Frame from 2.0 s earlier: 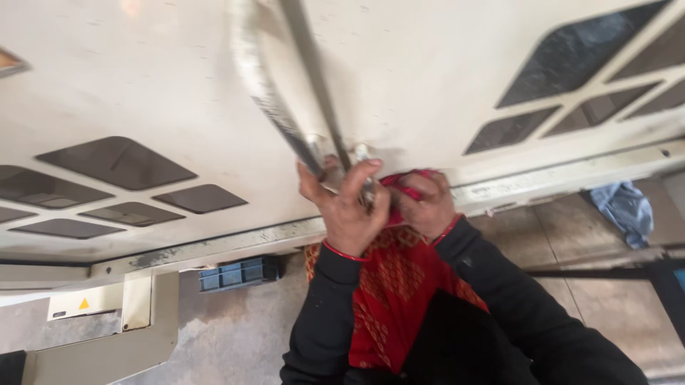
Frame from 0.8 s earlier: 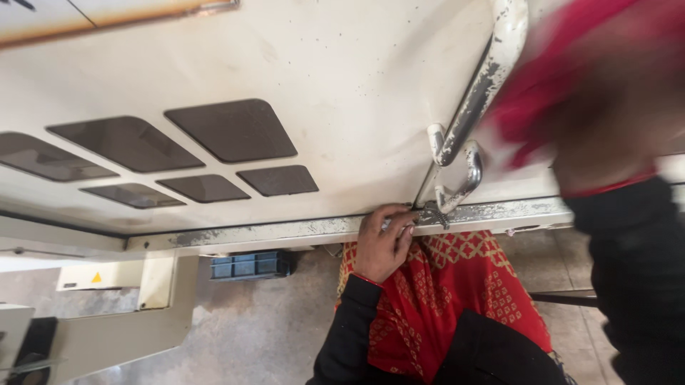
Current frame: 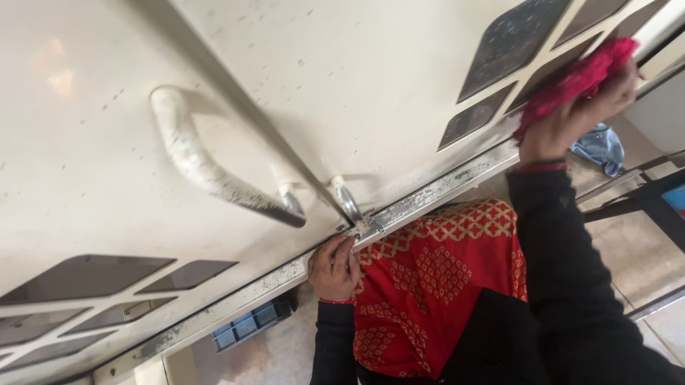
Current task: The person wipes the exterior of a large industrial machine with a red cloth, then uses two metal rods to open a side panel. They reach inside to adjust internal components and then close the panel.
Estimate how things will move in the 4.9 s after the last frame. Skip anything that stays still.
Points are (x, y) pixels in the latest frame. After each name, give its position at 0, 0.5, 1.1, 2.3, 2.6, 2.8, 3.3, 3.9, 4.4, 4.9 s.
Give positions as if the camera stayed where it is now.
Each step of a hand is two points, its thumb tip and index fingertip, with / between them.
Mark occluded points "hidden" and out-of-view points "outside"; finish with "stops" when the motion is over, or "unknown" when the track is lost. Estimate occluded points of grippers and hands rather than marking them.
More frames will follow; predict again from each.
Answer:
red cloth: (578, 81) (618, 52) (472, 191) outside outside outside stops
left hand: (350, 248)/(351, 237) (339, 249)/(339, 238) (360, 256)/(360, 252) (414, 264)/(423, 261) (443, 262)/(448, 257) (443, 268)/(447, 263) (437, 274)/(439, 268) (438, 282)/(441, 270) (433, 283)/(436, 271) (464, 283)/(467, 265)
right hand: (561, 85)/(605, 65) (573, 90)/(616, 55) (477, 204)/(471, 178) outside outside outside outside outside outside outside

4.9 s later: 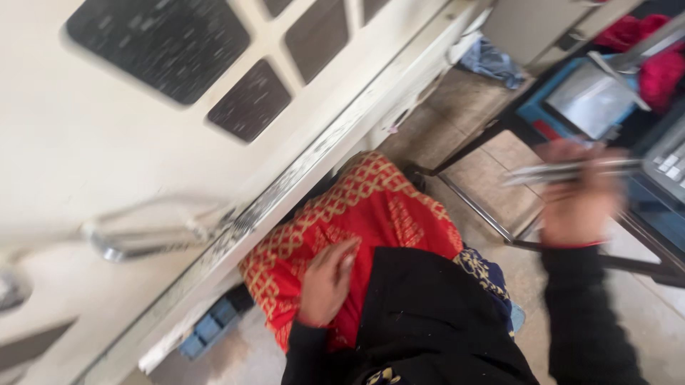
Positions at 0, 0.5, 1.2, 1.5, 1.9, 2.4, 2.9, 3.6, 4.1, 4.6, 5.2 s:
steel rod with machined end: (567, 168) (346, 262) (351, 266) (349, 266) (412, 224) outside (679, 148) (353, 244) stops
steel rod with machined end: (570, 176) (353, 278) (359, 281) (357, 280) (417, 231) outside (677, 158) (365, 262) (361, 259) (362, 261) (359, 245)
left hand: (351, 257)/(353, 238) (354, 262)/(333, 250) (355, 269)/(329, 260) (355, 268)/(332, 258) (357, 272)/(358, 254) (378, 260)/(380, 247) (363, 266)/(366, 252) (350, 270)/(344, 246) (341, 273)/(342, 253) (346, 285)/(339, 261) (348, 274)/(348, 261)
right hand: (601, 157)/(590, 153) (352, 238)/(334, 241) (352, 252)/(342, 252) (350, 246)/(338, 250) (426, 211)/(420, 209) outside outside (363, 217)/(347, 229) stops

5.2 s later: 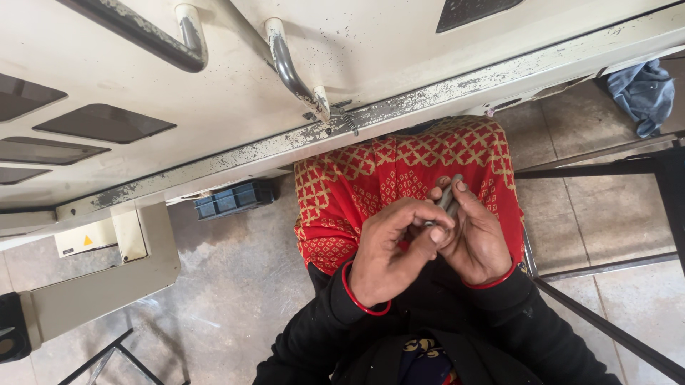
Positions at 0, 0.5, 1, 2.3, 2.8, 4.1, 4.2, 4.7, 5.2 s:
steel rod with machined end: (442, 205) (440, 207) (408, 233) (372, 212) (377, 213) (216, 203) (163, 184) (131, 117) (127, 115)
steel rod with machined end: (453, 209) (447, 212) (417, 235) (385, 206) (388, 208) (429, 150) (404, 117) (318, 91) (330, 81)
cream sliding door with long handle: (112, 91) (112, 91) (112, 91) (112, 91) (112, 91) (112, 91) (112, 91) outside outside
cream sliding door with short handle: (428, 37) (428, 37) (428, 37) (428, 37) (428, 37) (428, 37) (428, 37) outside outside
left hand: (441, 231)/(448, 218) (425, 216)/(450, 215) (404, 211)/(418, 187) (350, 197)/(364, 190) (362, 196)/(379, 192) (240, 161)/(217, 124) (227, 113)/(138, 53) (216, 99)/(166, 18) (210, 91)/(187, 15)
right hand: (465, 184)/(442, 186) (464, 185)/(441, 189) (406, 227)/(408, 207) (390, 233)/(393, 199) (386, 234)/(388, 201) (396, 133)/(391, 117) (371, 105)/(362, 91) (279, 72)/(277, 85) (291, 49)/(295, 75)

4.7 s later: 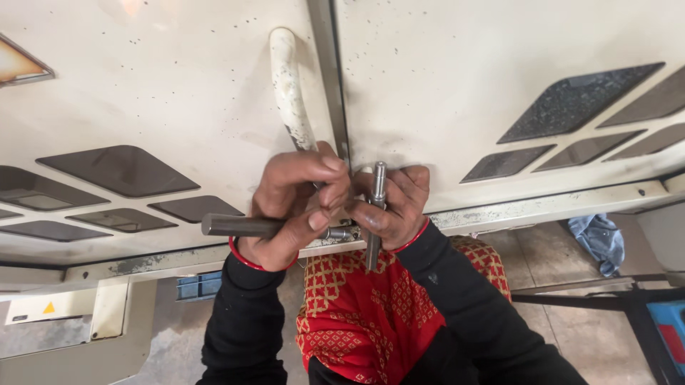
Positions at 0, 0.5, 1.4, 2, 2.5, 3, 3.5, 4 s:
steel rod with machined end: (276, 228) (266, 224) (267, 241) (265, 242) (265, 246) (266, 245) (266, 245) (249, 244)
steel rod with machined end: (376, 216) (385, 210) (390, 202) stops
cream sliding door with long handle: (166, 128) (163, 137) (117, 164) stops
cream sliding door with short handle: (508, 102) (495, 91) (471, 107) (465, 109) (465, 110) (467, 110) stops
left hand: (330, 221)/(331, 176) (324, 214)/(336, 172) (304, 205)/(317, 172) (304, 202)/(320, 174) (306, 203)/(321, 175) (306, 204)/(322, 178) (308, 202)/(323, 180) (296, 203)/(313, 192)
right hand: (344, 196)/(349, 208) (356, 182)/(363, 203) (364, 183)/(366, 186) stops

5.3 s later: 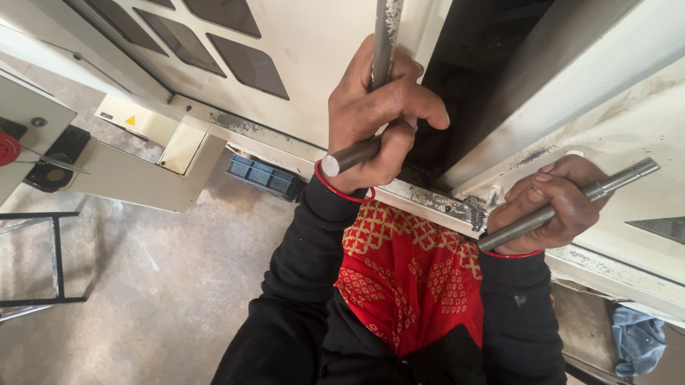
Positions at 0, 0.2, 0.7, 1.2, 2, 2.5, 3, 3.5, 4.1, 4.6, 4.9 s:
cream sliding door with short handle: (621, 171) (620, 170) (621, 170) (621, 167) (628, 169) (639, 171) stops
left hand: (405, 124)/(436, 113) (404, 125)/(432, 114) (400, 125)/(431, 113) (400, 129)/(429, 114) (403, 130)/(431, 118) (405, 133)/(432, 121) stops
right hand: (543, 182)/(542, 175) (543, 182)/(543, 175) (543, 182)/(544, 174) (540, 182)/(542, 174) (538, 184)/(543, 176) (538, 185)/(545, 178) (539, 176)/(542, 179) (539, 170)/(541, 181) (540, 171)/(540, 181) (538, 170)/(543, 180) (534, 171)/(540, 181)

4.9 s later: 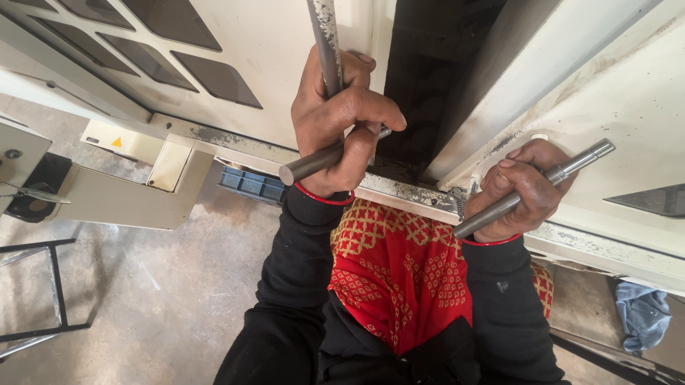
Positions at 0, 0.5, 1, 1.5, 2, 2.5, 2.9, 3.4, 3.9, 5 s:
steel rod with machined end: (334, 154) (334, 154) (333, 153) (332, 154) (332, 154) (308, 141) (205, 109) (49, 56) (70, 71) (285, 123)
steel rod with machined end: (533, 188) (532, 188) (532, 188) (532, 188) (532, 188) (550, 189) (589, 216) (640, 262) (681, 300) hidden
cream sliding door with long handle: (242, 62) (242, 62) (235, 59) (236, 59) (236, 60) (235, 59) (127, 22) outside (17, 7) outside
cream sliding door with short handle: (606, 148) (605, 148) (612, 144) (613, 146) (613, 147) (621, 152) (662, 168) outside hidden hidden
left hand: (370, 133)/(395, 118) (370, 131)/(393, 118) (370, 134)/(395, 115) (364, 134)/(393, 115) (368, 136)/(394, 115) (359, 116)/(373, 112) (233, 104)/(251, 95) (67, 27)/(54, 17) (90, 49)/(38, 23) (293, 123)/(301, 108)
right hand: (506, 156)/(512, 165) (510, 154)/(511, 164) (512, 154)/(514, 164) (512, 155)/(512, 164) (511, 157)/(511, 165) (522, 172)/(527, 161) (559, 195)/(578, 186) (660, 223)/(675, 207) (530, 238)/(540, 218) (336, 74)/(382, 29)

